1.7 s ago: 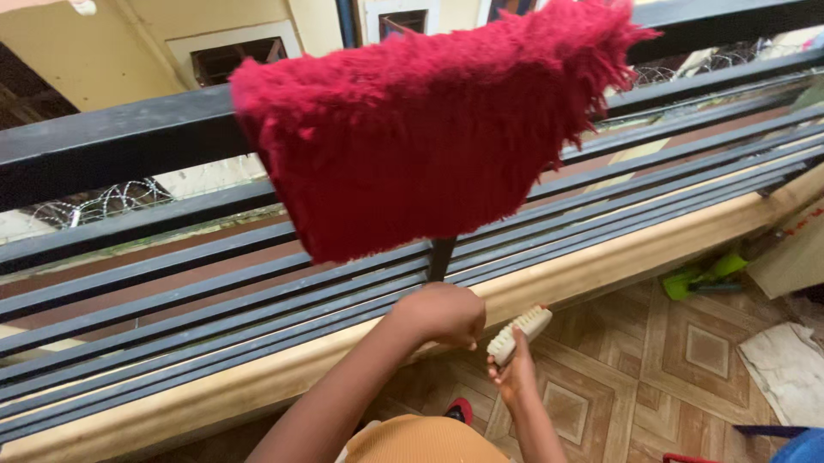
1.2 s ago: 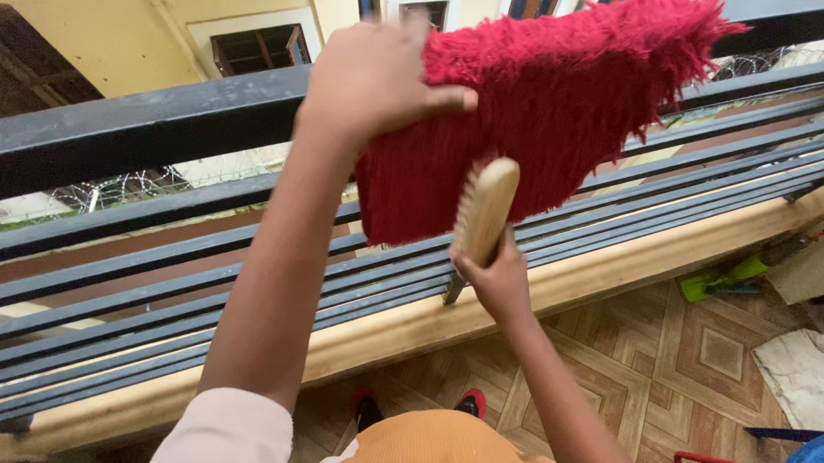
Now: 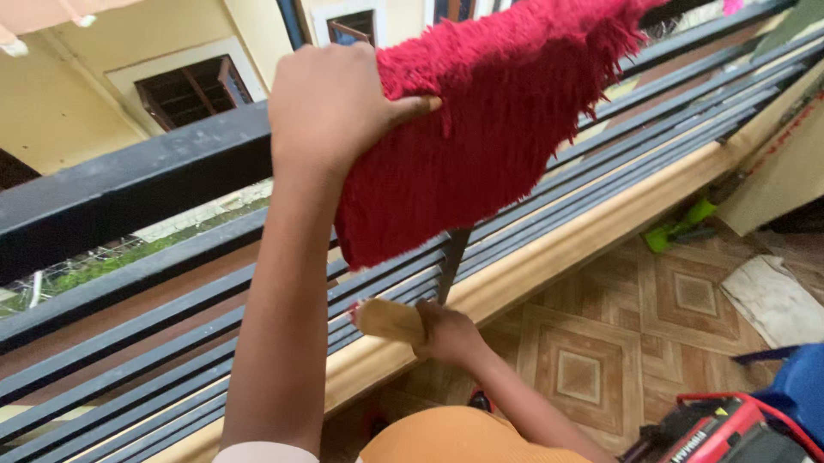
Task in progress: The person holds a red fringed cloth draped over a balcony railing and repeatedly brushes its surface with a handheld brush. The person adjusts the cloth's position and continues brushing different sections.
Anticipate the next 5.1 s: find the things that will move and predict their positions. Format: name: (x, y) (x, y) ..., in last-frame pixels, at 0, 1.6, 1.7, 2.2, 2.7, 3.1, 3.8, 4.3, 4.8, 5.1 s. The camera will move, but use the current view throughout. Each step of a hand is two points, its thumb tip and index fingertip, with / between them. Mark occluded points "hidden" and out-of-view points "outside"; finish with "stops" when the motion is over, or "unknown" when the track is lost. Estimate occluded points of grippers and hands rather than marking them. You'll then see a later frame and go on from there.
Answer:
red shaggy cloth: (470, 129) (479, 128) (482, 127) (457, 131) (389, 118) (447, 137) (464, 131) (393, 123) stops
wooden scrub brush: (391, 322) (466, 299) (490, 254) (473, 249) (539, 146) (517, 277) (472, 285) (577, 91) (490, 337) (519, 280)
left hand: (436, 115)/(349, 100) (439, 119)/(364, 88) (450, 121)/(369, 82) (433, 100)/(359, 74) (576, 46)/(514, 24) (568, 46)/(504, 36) (562, 27)/(501, 27) stops
right hand: (417, 344)/(421, 314) (456, 320)/(479, 297) (469, 279)/(492, 262) (457, 270)/(492, 259) (497, 189)/(516, 173) (503, 269)/(493, 285) (463, 280)/(458, 296) (530, 132)/(543, 125) (482, 330)/(473, 356) (511, 286)/(498, 306)

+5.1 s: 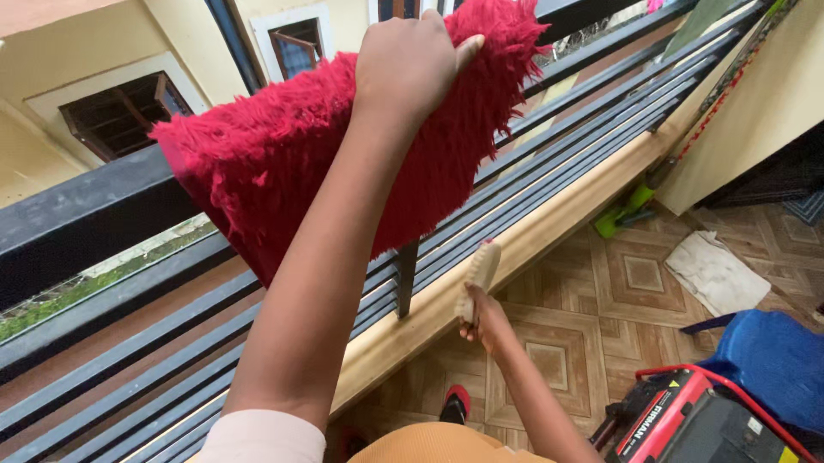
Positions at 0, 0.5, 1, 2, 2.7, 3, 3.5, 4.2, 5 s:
red shaggy cloth: (337, 141) (355, 139) (385, 132) (392, 141) (411, 140) (406, 141) (411, 123) (379, 117) (386, 141)
wooden scrub brush: (478, 282) (453, 308) (464, 291) (457, 300) (400, 328) (410, 247) (403, 204) (414, 141) (332, 244)
left hand: (484, 44)/(428, 49) (492, 47)/(434, 51) (518, 37)/(459, 41) (510, 53)/(449, 53) (310, 62)/(279, 124) (308, 58)/(286, 121) (321, 54)/(306, 117) (307, 77)/(280, 94) (277, 76)/(267, 109)
right hand: (471, 289)/(461, 310) (446, 315)/(444, 332) (459, 295)/(458, 314) (450, 306)/(456, 322) (432, 353)/(411, 323) (430, 312)/(401, 274) (398, 276)/(394, 232) (363, 229)/(385, 172) (314, 303)/(351, 256)

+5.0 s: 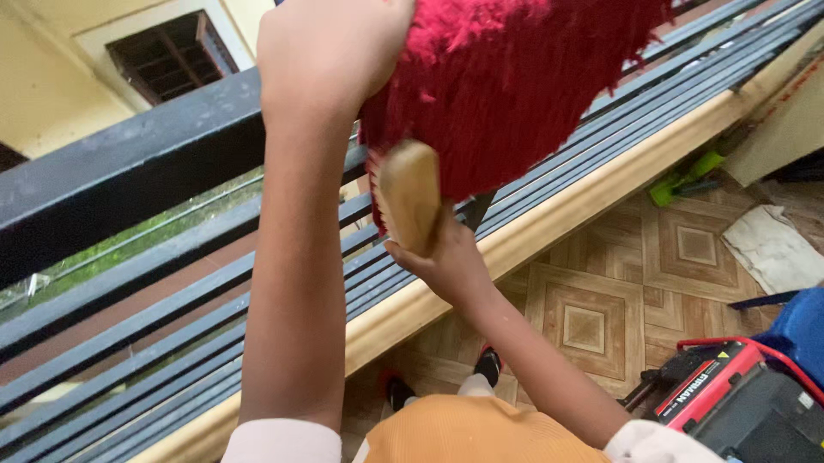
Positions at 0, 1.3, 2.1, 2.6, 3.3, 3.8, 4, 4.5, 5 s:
red shaggy cloth: (502, 77) (528, 66) (525, 75) (523, 78) (528, 75) (518, 78) (535, 62) stops
wooden scrub brush: (409, 197) (507, 158) (551, 176) (420, 273) (424, 290) (430, 266) (439, 313) (410, 174) (452, 169)
left hand: outside/(369, 36) outside/(371, 21) outside/(359, 42) outside/(353, 29) outside/(366, 42) outside/(351, 34) outside/(360, 43) outside/(368, 52) outside/(359, 33)
right hand: (390, 257)/(427, 211) (472, 209)/(512, 164) (513, 202)/(511, 199) (417, 302)/(432, 254) (445, 310)/(454, 270) (463, 270)/(461, 248) (460, 312)/(462, 278) (427, 218)/(455, 166) (444, 219)/(471, 172)

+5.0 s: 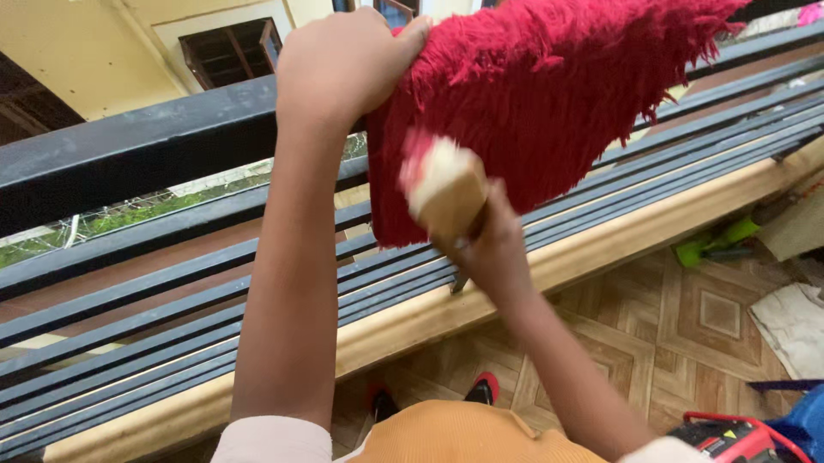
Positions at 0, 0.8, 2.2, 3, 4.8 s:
red shaggy cloth: (534, 103) (490, 103) (490, 132) (475, 128) (477, 121)
wooden scrub brush: (445, 190) (507, 169) (557, 253) (577, 240) (498, 228)
left hand: (423, 24)/(373, 54) (405, 18)/(358, 55) (577, 48)/(493, 41) (576, 42)/outside (583, 35)/outside
right hand: (430, 236)/(463, 196) (453, 221)/(485, 181) (535, 245)/(516, 254) (553, 236)/(545, 248) (470, 246)/(488, 239)

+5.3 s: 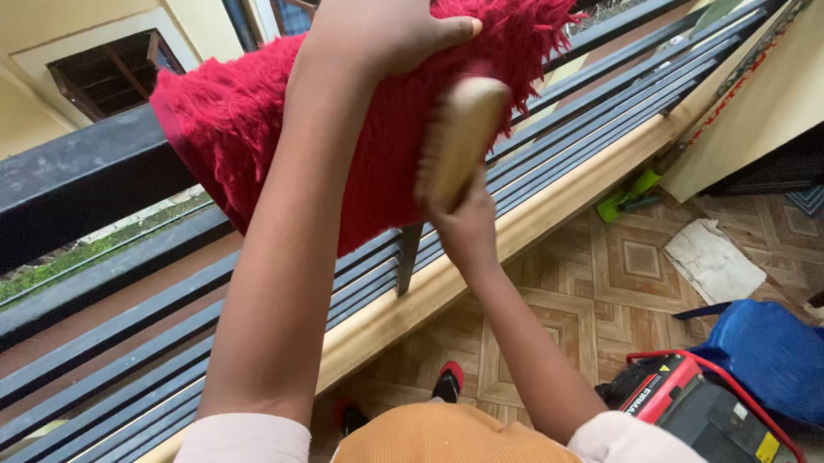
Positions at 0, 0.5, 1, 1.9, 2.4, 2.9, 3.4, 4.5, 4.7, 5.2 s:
red shaggy cloth: (380, 129) (395, 125) (378, 139) (385, 115) (398, 129) (411, 109) (404, 104) (390, 114) (388, 114) (356, 134)
wooden scrub brush: (460, 144) (472, 256) (477, 160) (467, 239) (509, 210) (360, 217) (422, 170) (500, 161) (450, 143) (354, 50)
left hand: (471, 28)/(424, 14) (472, 31)/(426, 6) (462, 48)/outside (464, 45)/outside (424, 61)/outside (359, 68)/(295, 90) outside/(304, 40) (301, 175)/(245, 171) (293, 174)/(270, 182) (226, 102)/(206, 94)
right hand: (420, 195)/(456, 168) (442, 272)/(457, 269) (449, 198)/(479, 178) (449, 265)/(474, 263) (484, 226)/(489, 229) (359, 245)/(384, 202) (406, 201)/(435, 155) (467, 200)/(514, 137) (429, 209)/(480, 111) (396, 123)/(372, 30)

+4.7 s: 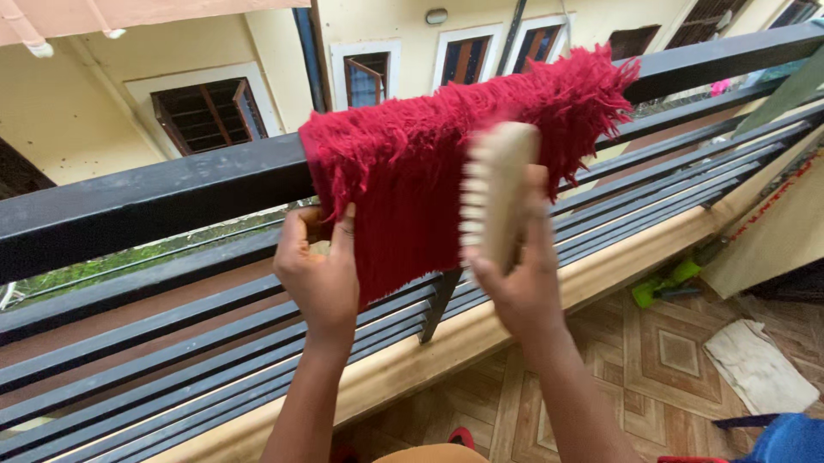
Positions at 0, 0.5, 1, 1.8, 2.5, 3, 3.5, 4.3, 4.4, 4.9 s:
red shaggy cloth: (444, 167) (417, 181) (420, 174) (427, 175) (442, 168) (434, 167) (416, 207) (484, 167) stops
wooden scrub brush: (497, 199) (426, 113) (498, 110) (599, 65) (652, 39) (561, 96) (437, 152) (732, 297) (748, 301) (759, 324)
left hand: (353, 208)/(331, 212) (317, 143)/(300, 134) (321, 146)/(306, 142) (331, 147)/(317, 139) (331, 145)/(317, 137) (314, 150)/(305, 149) (322, 148)/(312, 142) (433, 83)/(427, 83) (468, 76)/(465, 67) (424, 93)/(438, 91)
right hand: (470, 255)/(528, 175) (452, 176)/(445, 100) (536, 146)/(528, 86) (603, 89)/(614, 43) (643, 50)/(669, 20) (550, 130)/(584, 71) (477, 207)/(478, 131) (762, 310)/(741, 304) (773, 318)/(747, 306) (786, 342)/(757, 326)

